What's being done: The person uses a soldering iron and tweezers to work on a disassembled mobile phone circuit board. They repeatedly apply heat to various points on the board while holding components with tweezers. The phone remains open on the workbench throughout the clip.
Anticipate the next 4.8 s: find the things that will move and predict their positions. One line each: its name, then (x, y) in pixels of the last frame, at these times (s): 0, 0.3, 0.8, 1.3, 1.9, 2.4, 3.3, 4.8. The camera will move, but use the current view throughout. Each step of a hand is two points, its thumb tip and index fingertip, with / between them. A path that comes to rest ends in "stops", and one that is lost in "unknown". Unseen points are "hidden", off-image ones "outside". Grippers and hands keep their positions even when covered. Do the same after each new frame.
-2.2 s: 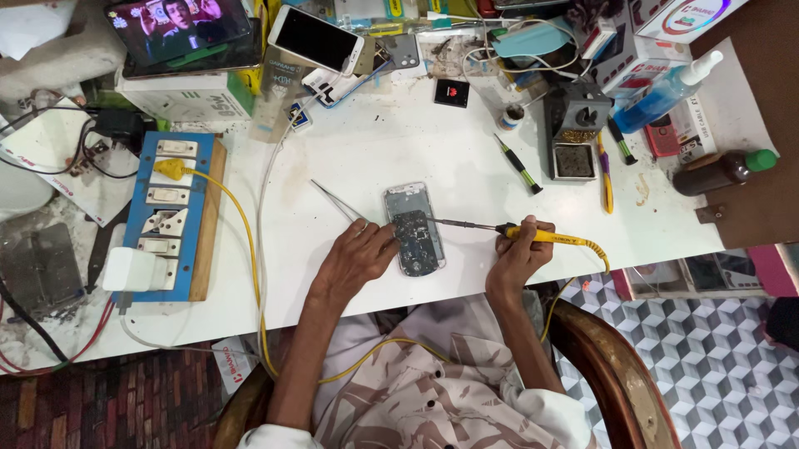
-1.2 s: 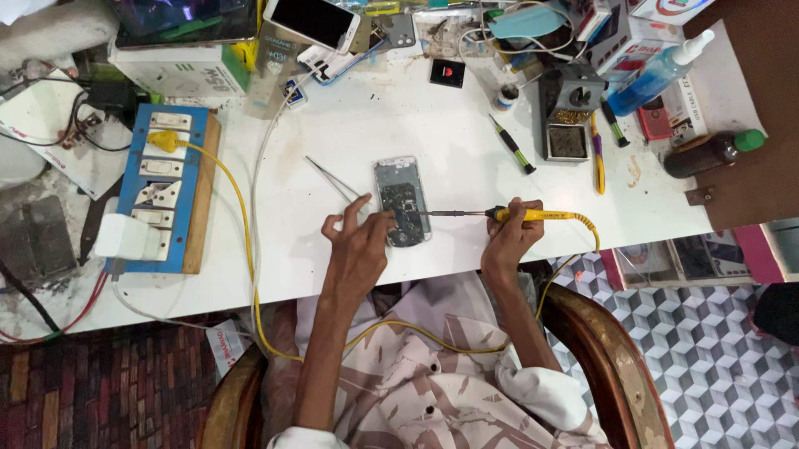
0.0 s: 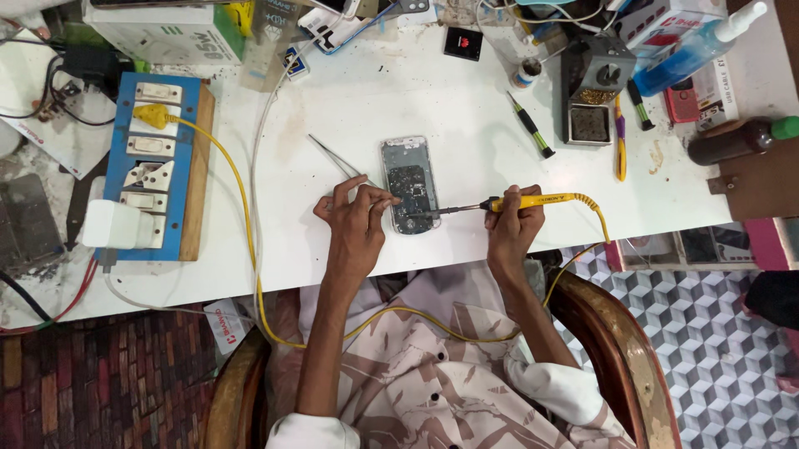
right hand: (517, 186)/(512, 201) (516, 190)/(513, 204) (515, 203)/(516, 214) (515, 199)/(516, 211) (514, 189)/(512, 203) (523, 194)/(521, 206) (509, 182)/(506, 197) (524, 188)/(519, 200)

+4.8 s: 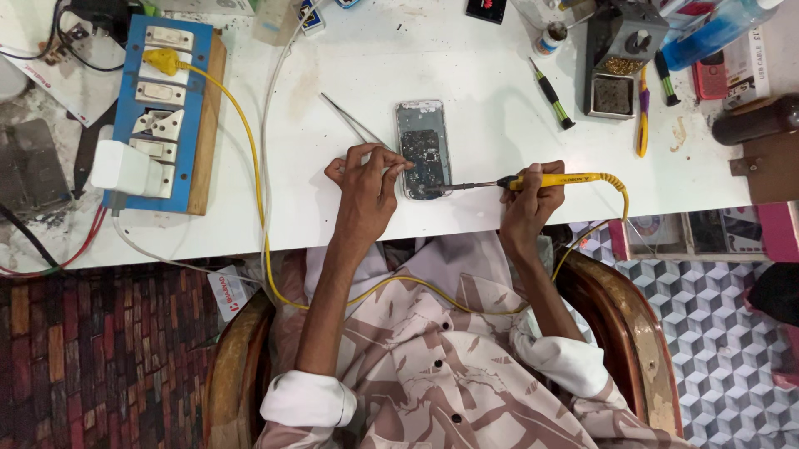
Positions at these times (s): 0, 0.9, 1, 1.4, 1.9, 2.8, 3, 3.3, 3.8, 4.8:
yellow soldering iron: (516, 183) (510, 225) (514, 219) (541, 186) (514, 184) (507, 184) (507, 184) (505, 182) (507, 183) (510, 178)
left hand: (399, 164)/(399, 160) (394, 170)/(397, 162) (397, 170)/(401, 164) (400, 171)/(406, 165) (389, 183)/(405, 174) (392, 193)/(397, 176) (388, 195)/(396, 177) (387, 198)/(395, 179) (387, 198)/(392, 184) (391, 192)/(404, 173)
right hand: (538, 164)/(532, 176) (524, 221)/(530, 230) (533, 211)/(523, 223) (568, 172)/(553, 187) (532, 167)/(525, 182) (527, 167)/(522, 183) (527, 166)/(520, 180) (526, 165)/(520, 180) (528, 167)/(521, 181) (532, 163)/(522, 176)

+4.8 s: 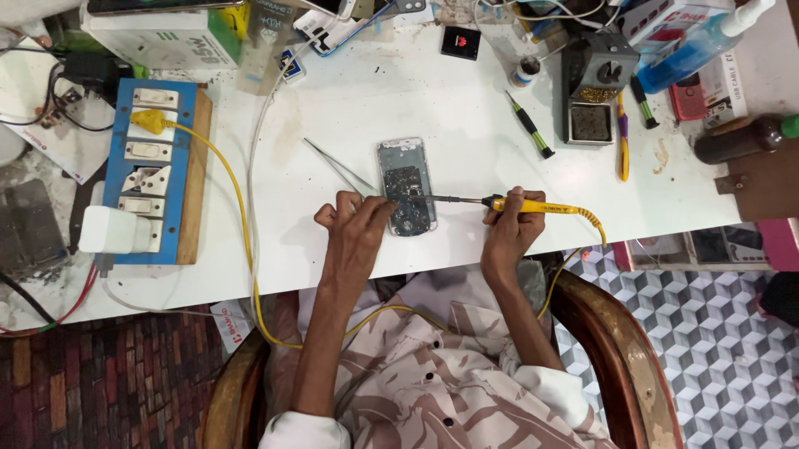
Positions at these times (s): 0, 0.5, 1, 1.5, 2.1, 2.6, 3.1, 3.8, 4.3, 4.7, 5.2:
left hand: (381, 223)/(393, 204) (376, 217)/(389, 206) (382, 222)/(391, 205) (384, 224)/(395, 207) (385, 223)/(395, 209) (386, 224)/(397, 212) (386, 223)/(398, 211) (386, 219)/(397, 194) (384, 214)/(394, 193) (367, 212)/(375, 190) (360, 203)/(363, 183)

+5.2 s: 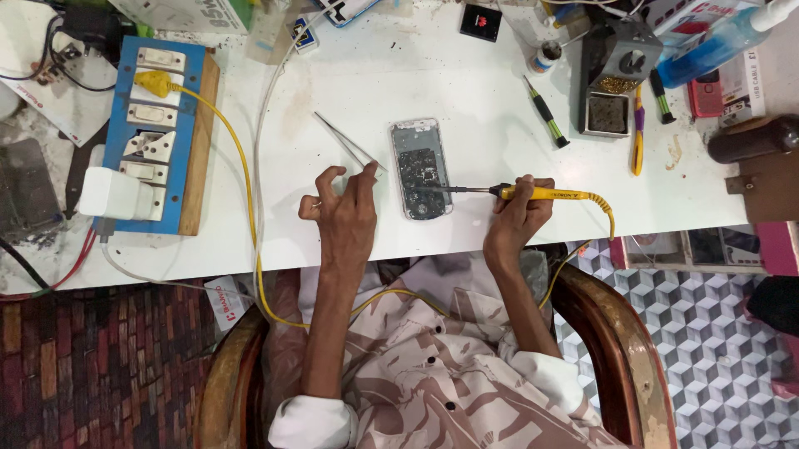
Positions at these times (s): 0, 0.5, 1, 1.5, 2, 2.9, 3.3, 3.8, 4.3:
left hand: (365, 185)/(370, 164) (362, 188)/(367, 164) (382, 171)/(376, 151) (401, 166)/(401, 140) stops

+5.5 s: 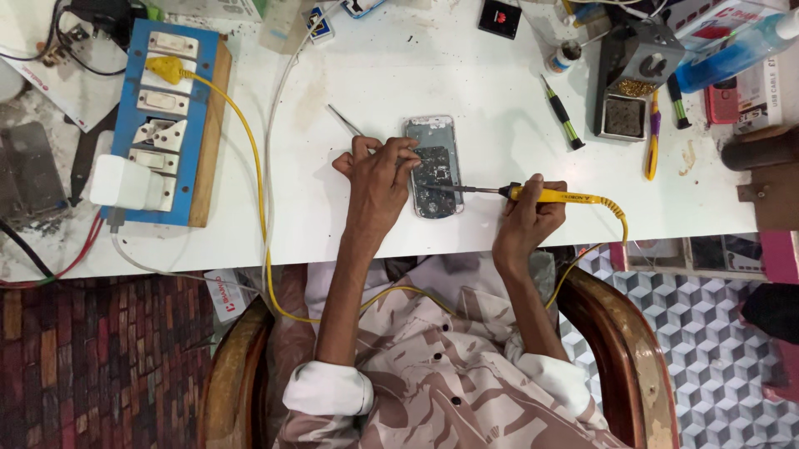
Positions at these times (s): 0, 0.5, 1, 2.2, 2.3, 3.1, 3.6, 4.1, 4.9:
yellow soldering iron: (517, 192) (514, 191) (521, 191) (511, 188) (520, 192) (520, 193) (537, 185) (534, 190) (532, 191)
left hand: (415, 161)/(415, 141) (415, 161)/(417, 143) (416, 161)/(417, 142) (414, 162)/(414, 145) (414, 162)/(413, 137) (399, 158)/(397, 139) (387, 172)/(392, 159) (390, 176)/(397, 170) (409, 186)/(411, 176)
right hand: (540, 176)/(529, 194) (537, 175)/(526, 190) (545, 175)/(534, 192) (535, 170)/(526, 190) (544, 173)/(533, 194) (545, 177)/(533, 193) (565, 170)/(547, 188) (562, 174)/(544, 193) (561, 174)/(542, 193)

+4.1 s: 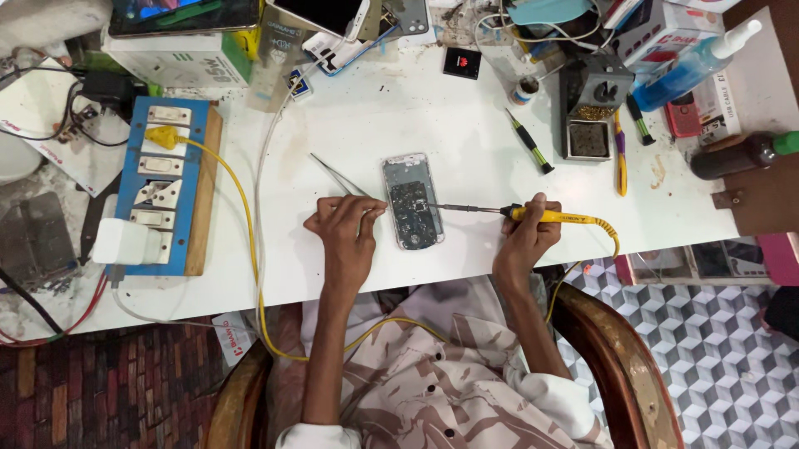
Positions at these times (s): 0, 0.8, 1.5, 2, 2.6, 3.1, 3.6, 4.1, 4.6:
left hand: (378, 211)/(383, 205) (396, 220)/(396, 210) (376, 235)/(396, 223) (390, 225)/(397, 221) (397, 227)/(402, 218) (392, 233)/(394, 223) (383, 245)/(402, 232) (391, 235)/(405, 225) (388, 244)/(403, 225)
right hand: (542, 195)/(529, 215) (541, 195)/(526, 216) (539, 194)/(525, 212) (539, 195)/(527, 213) (537, 197)/(527, 215) (528, 196)/(523, 215) stops

